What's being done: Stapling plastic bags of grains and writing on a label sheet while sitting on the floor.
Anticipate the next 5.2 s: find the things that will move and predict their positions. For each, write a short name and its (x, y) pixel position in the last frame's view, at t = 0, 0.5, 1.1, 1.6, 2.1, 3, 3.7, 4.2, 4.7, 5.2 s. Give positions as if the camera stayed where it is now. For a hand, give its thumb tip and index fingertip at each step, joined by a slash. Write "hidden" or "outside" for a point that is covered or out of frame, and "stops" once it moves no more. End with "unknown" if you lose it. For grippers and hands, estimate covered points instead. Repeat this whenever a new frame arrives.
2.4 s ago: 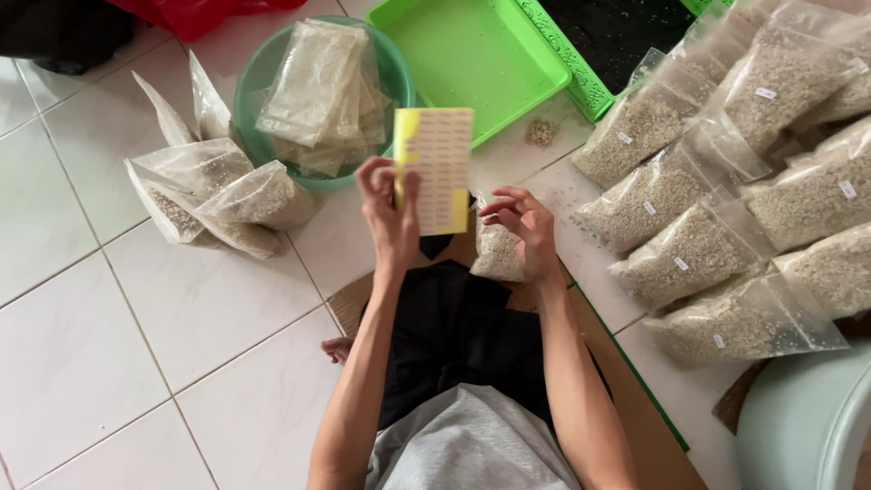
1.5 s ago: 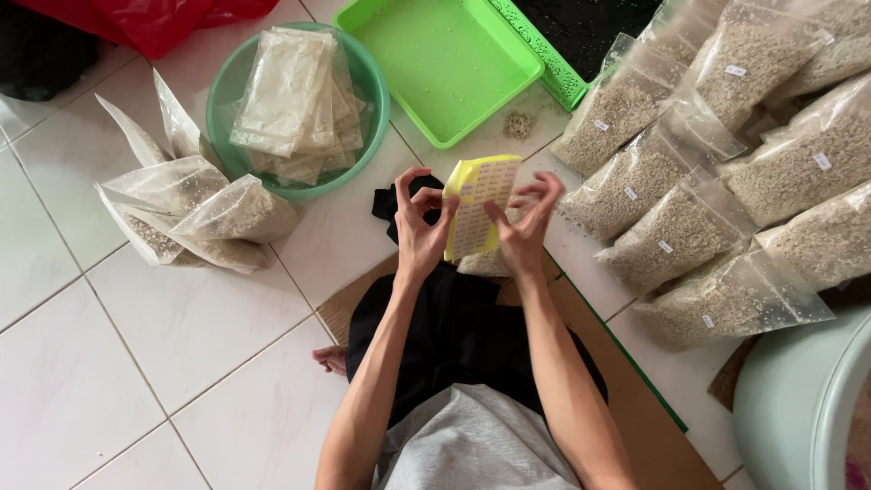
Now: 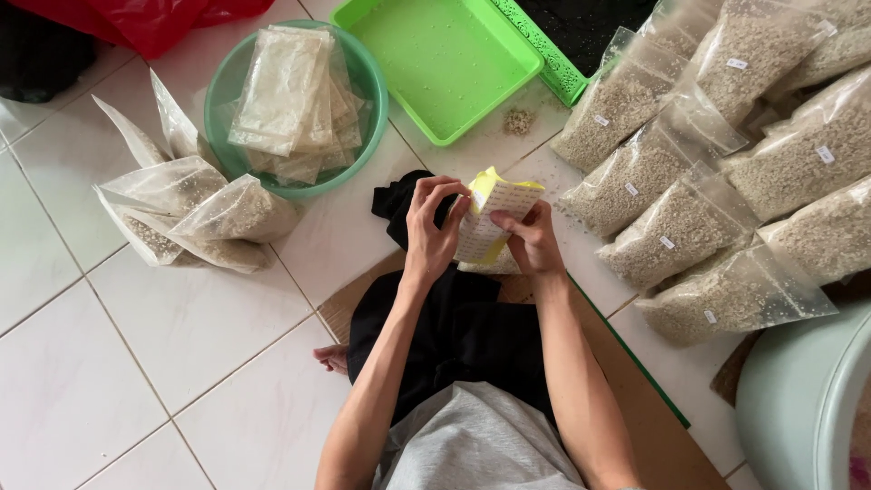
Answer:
yellow label sheet: (493, 218) (497, 208) (503, 210) (505, 211) (503, 214) (503, 216) (503, 212) (576, 192) stops
left hand: (469, 198)/(470, 194) (460, 202)/(465, 196) (469, 208)/(473, 196) (471, 208)/(473, 201) (458, 216)/(473, 204) (469, 211)/(471, 204) (469, 211)/(465, 208) (478, 223)/(475, 223) (483, 217)/(484, 219) (489, 216)/(484, 213)
right hand: (491, 220)/(498, 195) (500, 209)/(506, 187) (497, 209)/(504, 188) (498, 210)/(504, 191) (497, 210)/(500, 194) (497, 209)/(500, 194) (497, 209)/(501, 199) (577, 191)/(602, 189) stops

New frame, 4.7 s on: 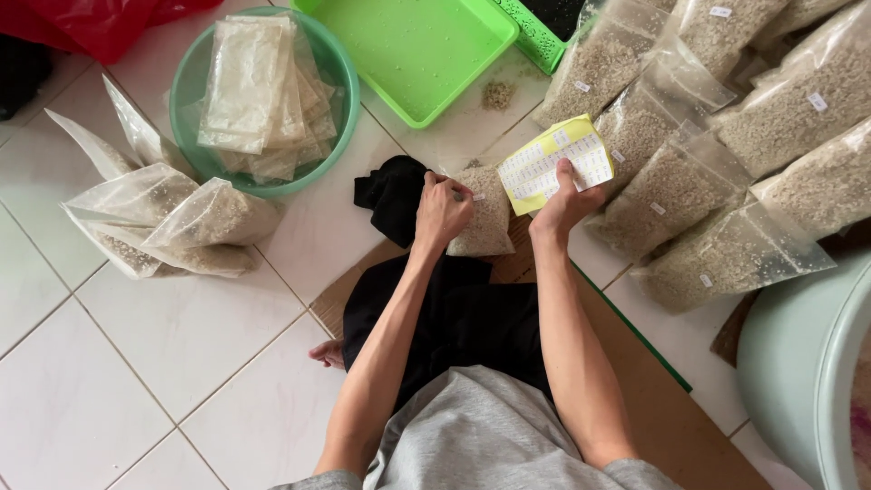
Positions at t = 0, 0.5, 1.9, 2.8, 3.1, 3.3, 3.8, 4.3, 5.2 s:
yellow label sheet: (554, 165) (553, 167) (523, 165) (356, 203) stops
clear bag of grains: (480, 210) (480, 210) (480, 210) (470, 203) (470, 202) (469, 199) (467, 196) (490, 175) outside
left hand: (466, 197)/(468, 199) (472, 195)/(468, 193) (456, 162)/(464, 160) (456, 201)/(425, 174) (469, 201)/(437, 171) (467, 200)/(438, 170) (469, 198)/(436, 168) (463, 193)/(438, 170) (474, 186)/(468, 180)
right hand: (559, 161)/(585, 156) (557, 160)/(582, 154) (534, 156)/(554, 144) (472, 198)/(508, 168) (479, 199)/(505, 166) (480, 198)/(506, 161) (478, 192)/(515, 146) (482, 191)/(517, 155) (735, 28)/outside

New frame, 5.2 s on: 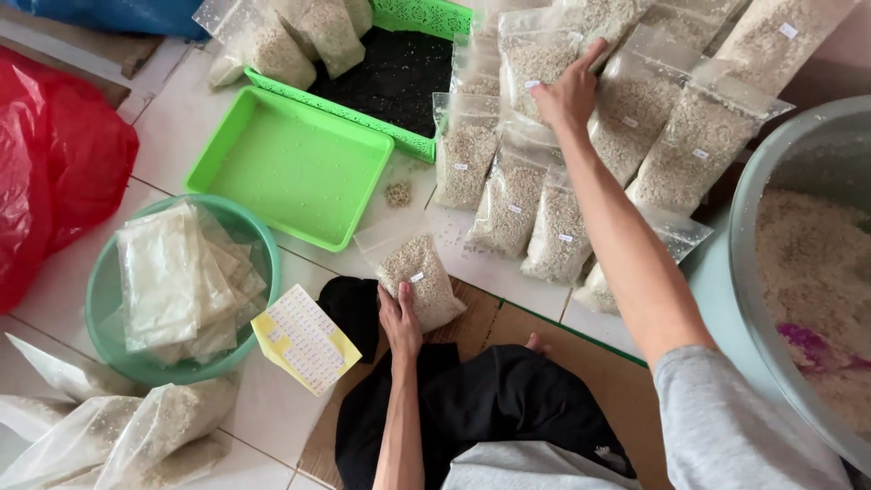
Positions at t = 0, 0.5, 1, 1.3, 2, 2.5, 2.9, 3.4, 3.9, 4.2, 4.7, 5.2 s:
clear bag of grains: (538, 71) (565, 53) (578, 53) (583, 47) (574, 58) stops
clear bag of grains: (415, 276) (415, 276) (415, 276) (415, 276) (415, 276) (415, 276) (409, 277) (420, 272) (488, 35) outside outside outside
left hand: (404, 285)/(398, 279) (403, 285)/(396, 279) (404, 285)/(391, 280) (404, 285)/(393, 281) (405, 284)/(394, 279) (405, 285)/(384, 283) (403, 269)/(379, 271) (398, 278)/(390, 272) stops
right hand: (547, 92)/(605, 32) (572, 80)/(613, 43) (595, 74)/(605, 60) (606, 57)/(625, 49) (578, 100)/(608, 45) (541, 112)/(558, 75) (426, 271)/(436, 241) (418, 282)/(427, 255) (485, 33)/(506, 8) outside outside (504, 12)/outside

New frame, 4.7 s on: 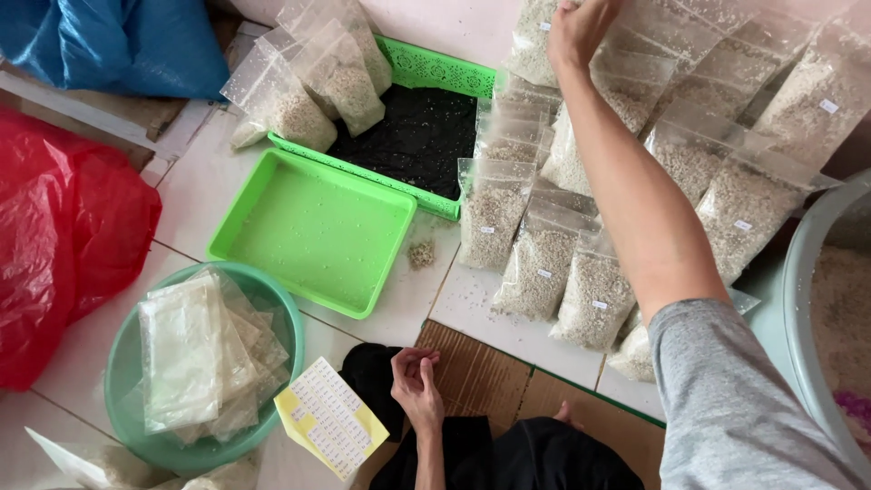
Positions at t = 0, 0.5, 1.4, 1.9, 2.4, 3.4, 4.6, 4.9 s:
clear bag of grains: (542, 34) (566, 20) (566, 20) (566, 20) (566, 20) hidden hidden hidden
small clear zip bag of grains: (347, 87) (347, 87) (347, 87) (347, 87) (374, 107) (462, 339) (471, 352) (468, 347)
right hand: (568, 14)/outside (528, 78)/(500, 37) (387, 118)/(385, 80) (358, 123)/(375, 79) (377, 140)/(381, 96) (477, 407)/(470, 338) (488, 368)/(481, 354) (471, 374)/(488, 338)

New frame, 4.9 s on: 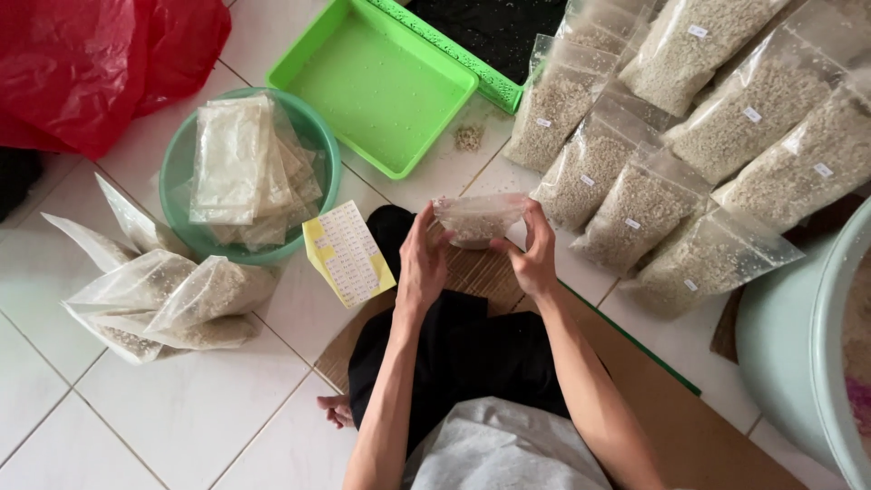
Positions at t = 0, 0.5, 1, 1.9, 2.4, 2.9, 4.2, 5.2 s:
left hand: (446, 240)/(437, 201) (430, 215)/(440, 216) (447, 210)/(449, 212) (459, 223)/(444, 202) (439, 223)/(438, 195) (466, 242)/(463, 199) (479, 224)/(468, 208) (471, 238)/(480, 190)
right hand: (474, 235)/(501, 206) (502, 208)/(500, 209) (497, 204)/(496, 205) (501, 215)/(514, 209) (494, 213)/(510, 210) (475, 222)/(485, 211) (479, 216)/(494, 209) (489, 217)/(502, 218)

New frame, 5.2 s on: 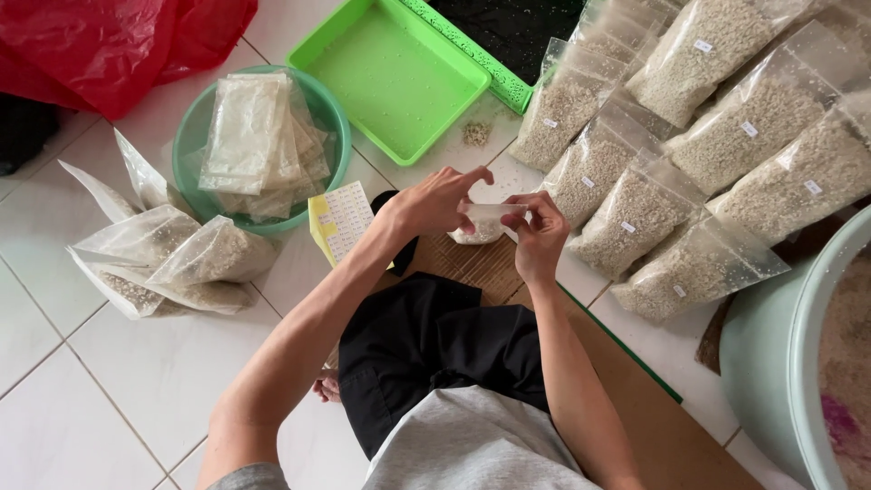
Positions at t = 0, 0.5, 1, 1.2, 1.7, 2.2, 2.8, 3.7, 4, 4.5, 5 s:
small clear zip bag of grains: (485, 222) (485, 220) (486, 220) (488, 221) (488, 223) (486, 227) (480, 230) (486, 216) (480, 215) (479, 212) (471, 209)
left hand: (474, 231)/(486, 185) (477, 233)/(491, 177) (490, 232)/(502, 181) (490, 233)/(508, 174) (492, 236)/(512, 189) (504, 232)/(528, 180) (514, 236)/(549, 188) (477, 233)/(513, 163) (459, 225)/(478, 167) (460, 215)/(460, 198) (455, 173)/(448, 153)
right hand: (493, 211)/(506, 213) (498, 212)/(513, 212) (495, 213)/(510, 215) (494, 213)/(511, 213) (496, 213)/(513, 217) (499, 212)/(509, 211) (511, 210)/(516, 211) (510, 207)/(519, 206) (511, 207)/(518, 206) (479, 223)/(501, 183) (458, 240)/(482, 188)

